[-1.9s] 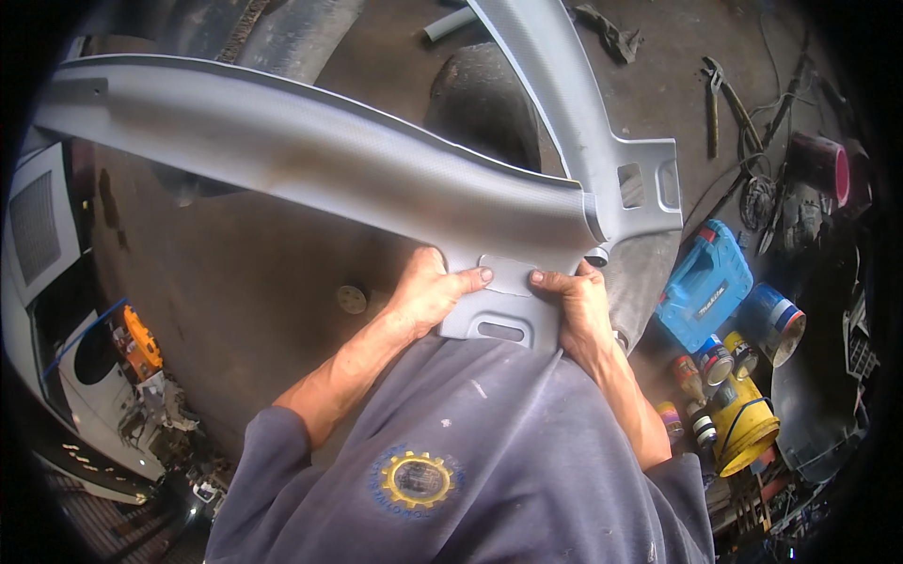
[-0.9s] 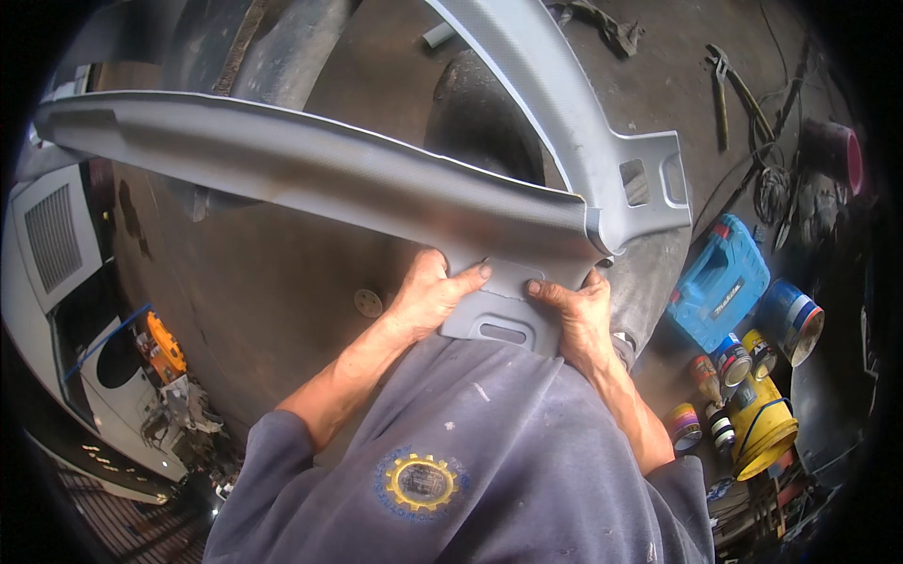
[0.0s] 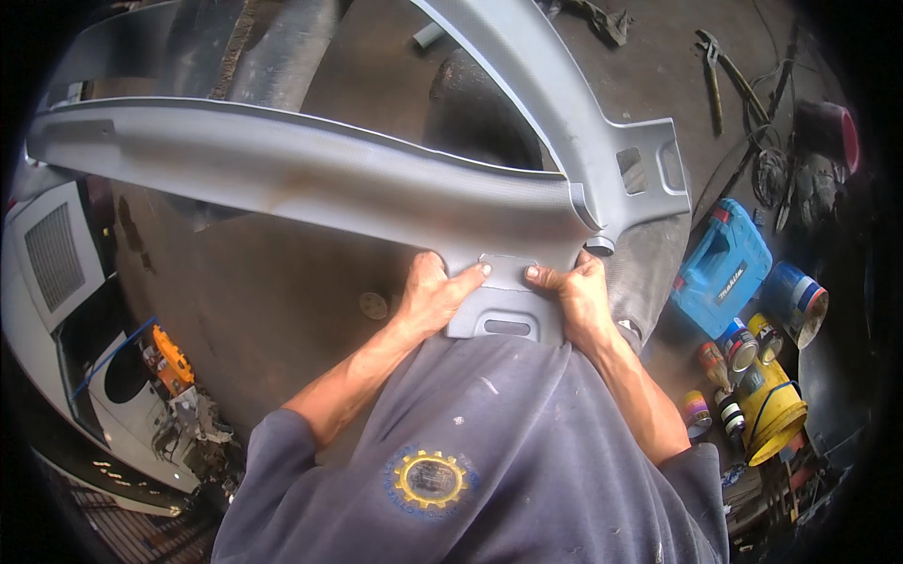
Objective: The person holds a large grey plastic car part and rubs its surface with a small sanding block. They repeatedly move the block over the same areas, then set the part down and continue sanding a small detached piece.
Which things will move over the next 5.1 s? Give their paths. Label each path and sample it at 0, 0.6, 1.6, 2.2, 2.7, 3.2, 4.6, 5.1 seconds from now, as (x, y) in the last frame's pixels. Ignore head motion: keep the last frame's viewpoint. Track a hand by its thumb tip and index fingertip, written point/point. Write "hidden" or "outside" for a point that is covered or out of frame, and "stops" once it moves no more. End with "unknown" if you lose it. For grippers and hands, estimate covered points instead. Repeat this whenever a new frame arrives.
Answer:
long grey plastic car pillar trim: (360, 180) (363, 176) (364, 173) (358, 178) (363, 175) (363, 166) (361, 157) (365, 152)
left hand: (487, 267)/(481, 251) (489, 276)/(485, 258) (489, 273)/(486, 259) (493, 271)/(488, 250) (491, 276)/(490, 249) (479, 247)/(483, 232) (486, 256)/(487, 218) (490, 271)/(489, 243)
right hand: (526, 273)/(536, 248) (531, 282)/(544, 246) (542, 267)/(548, 243) (547, 269)/(548, 249) (554, 267)/(550, 254) (560, 243)/(548, 234) (545, 262)/(549, 234) (547, 265)/(550, 238)

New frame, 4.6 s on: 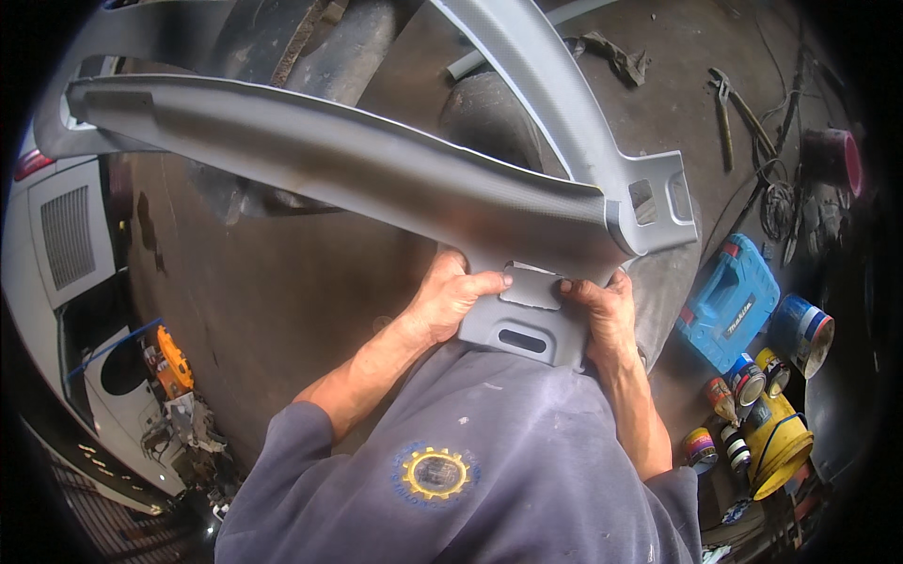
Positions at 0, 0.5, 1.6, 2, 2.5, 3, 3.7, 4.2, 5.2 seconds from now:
left hand: (507, 278)/(509, 244) (510, 293)/(510, 269) (509, 279)/(508, 258) (508, 282)/(510, 260) (508, 286)/(512, 249) (508, 283)/(509, 250) (509, 285)/(512, 252) (512, 292)/(511, 246) (511, 297)/(518, 254)

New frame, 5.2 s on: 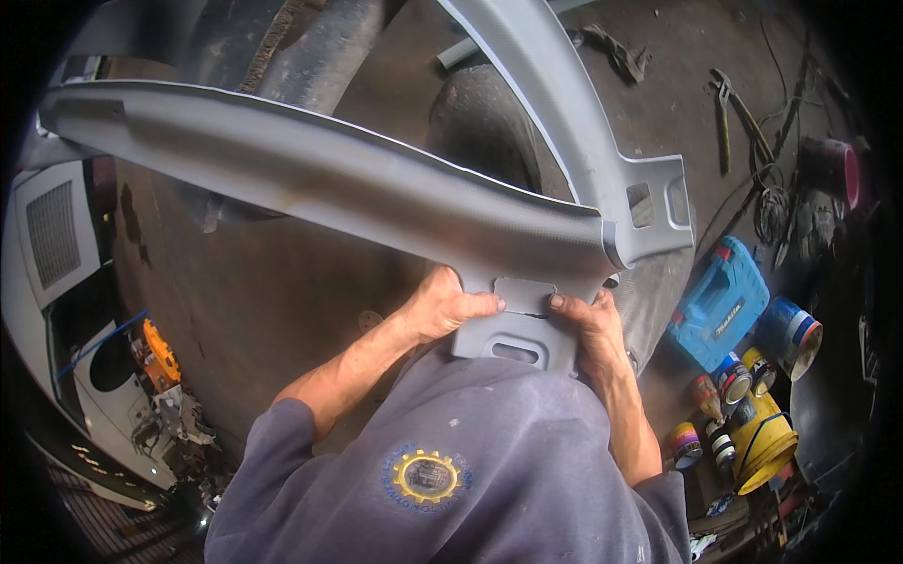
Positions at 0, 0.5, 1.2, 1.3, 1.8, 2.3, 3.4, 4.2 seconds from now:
long grey plastic car pillar trim: (378, 183) (415, 205) (421, 169) (390, 165) (374, 168) (382, 182) (368, 188) (373, 190)
left hand: (502, 303)/(510, 257) (489, 295)/(489, 285) (451, 244)/(453, 220) (458, 258)/(456, 239) (506, 290)/(502, 238) (505, 297)/(505, 243) (497, 294)/(498, 243) (499, 294)/(500, 250)
right hand: (552, 303)/(554, 279) (544, 302)/(541, 303) (525, 264)/(524, 273) (531, 266)/(523, 273) (560, 281)/(552, 270) (552, 304)/(551, 284) (546, 295)/(544, 278) (547, 305)/(545, 282)

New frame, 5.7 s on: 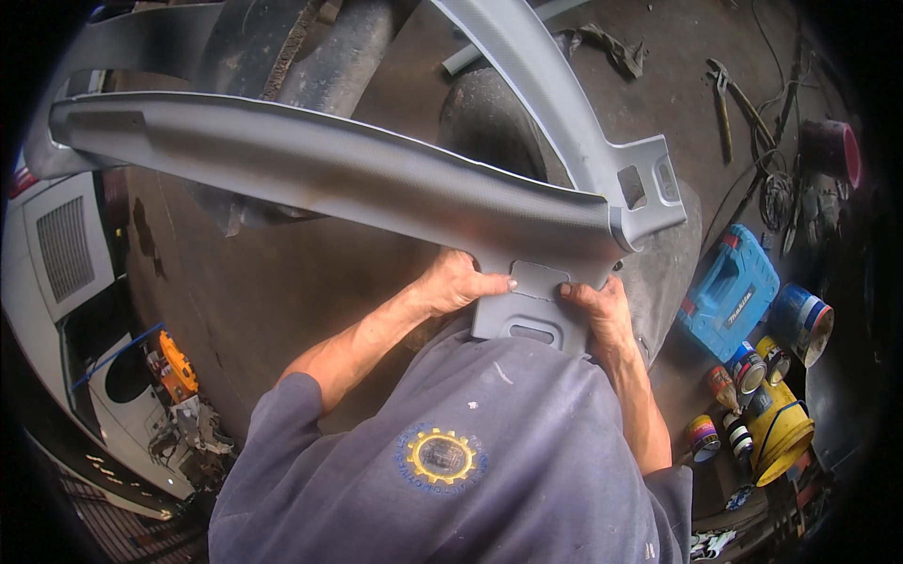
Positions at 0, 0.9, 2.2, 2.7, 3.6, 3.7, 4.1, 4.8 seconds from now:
long grey plastic car pillar trim: (388, 183) (391, 185) (364, 150) (373, 168) (381, 175) stops
small grey rectangular plastic piece: (539, 281) (537, 282) (518, 252) (519, 262) (503, 265) (499, 266) (492, 267) hidden
left hand: (517, 284)/(520, 245) (517, 285)/(516, 250) (492, 255)/(492, 233) (487, 260)/(485, 245) (482, 267)/(480, 246) (482, 267)/(481, 245) (485, 268)/(484, 247) (472, 242)/(472, 245)
right hand: (562, 287)/(562, 269) (561, 292)/(559, 266) (577, 259)/(561, 239) (569, 275)/(574, 247) (525, 280)/(534, 256) (523, 281)/(529, 260) (510, 274)/(509, 261) (571, 286)/(573, 255)

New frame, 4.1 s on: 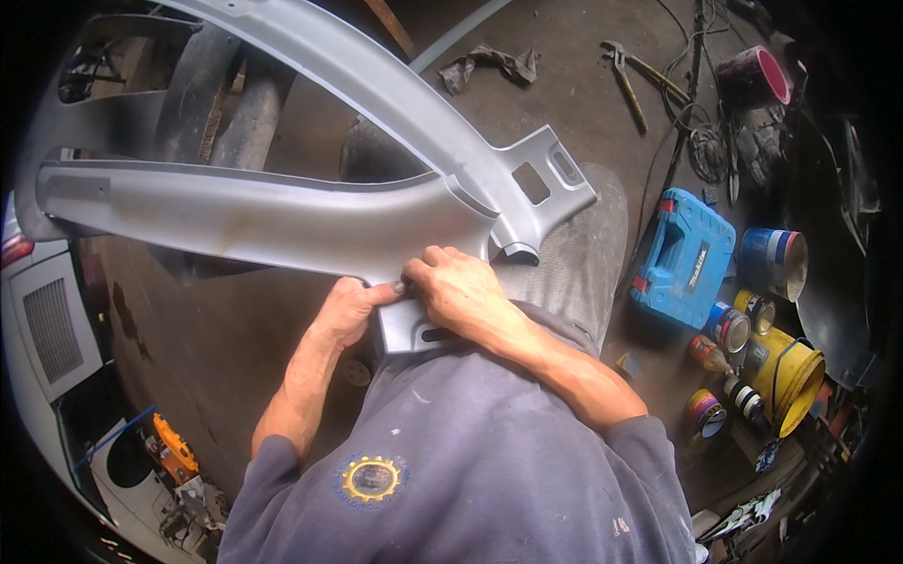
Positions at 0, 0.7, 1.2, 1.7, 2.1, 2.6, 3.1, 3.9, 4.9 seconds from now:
small grey rectangular plastic piece: (409, 286) hidden hidden (559, 180) (525, 178) (521, 183) (537, 172) (526, 180) (527, 180)
left hand: (401, 288)/(402, 271) (385, 266)/(389, 271) (358, 251)/(372, 262) (357, 248)/(375, 259) (361, 249)/(376, 259) (367, 250)/(382, 263) (368, 253)/(380, 262) (367, 251)/(382, 265) (375, 251)/(386, 247)
right hand: (425, 288)/(421, 277) (493, 290)/(489, 260) (483, 293)/(477, 273) (566, 185)/(566, 174) (544, 187)/(544, 179) (541, 192)/(544, 183) (551, 183)/(553, 177) stops

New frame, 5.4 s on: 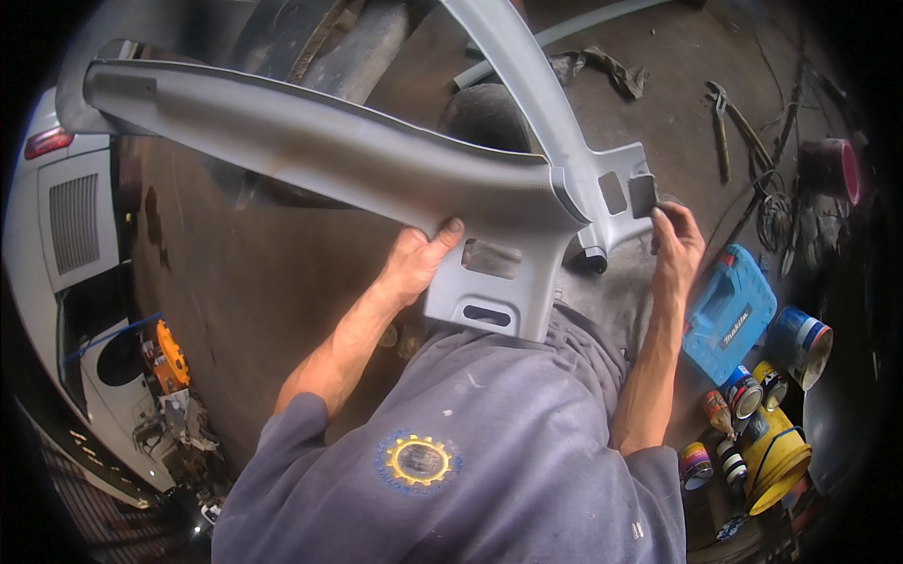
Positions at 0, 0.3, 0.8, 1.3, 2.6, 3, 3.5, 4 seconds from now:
small grey rectangular plastic piece: (642, 196) (541, 270) (506, 266) hidden (530, 290) (515, 284) (641, 239) (630, 195)
right hand: (657, 214)/(657, 207) (577, 261)/(572, 242) (536, 267)/(530, 248) (494, 286)/(477, 273) (558, 312)/(548, 299) (537, 323)/(527, 302) (647, 267)/(653, 245) (649, 191)/(638, 166)

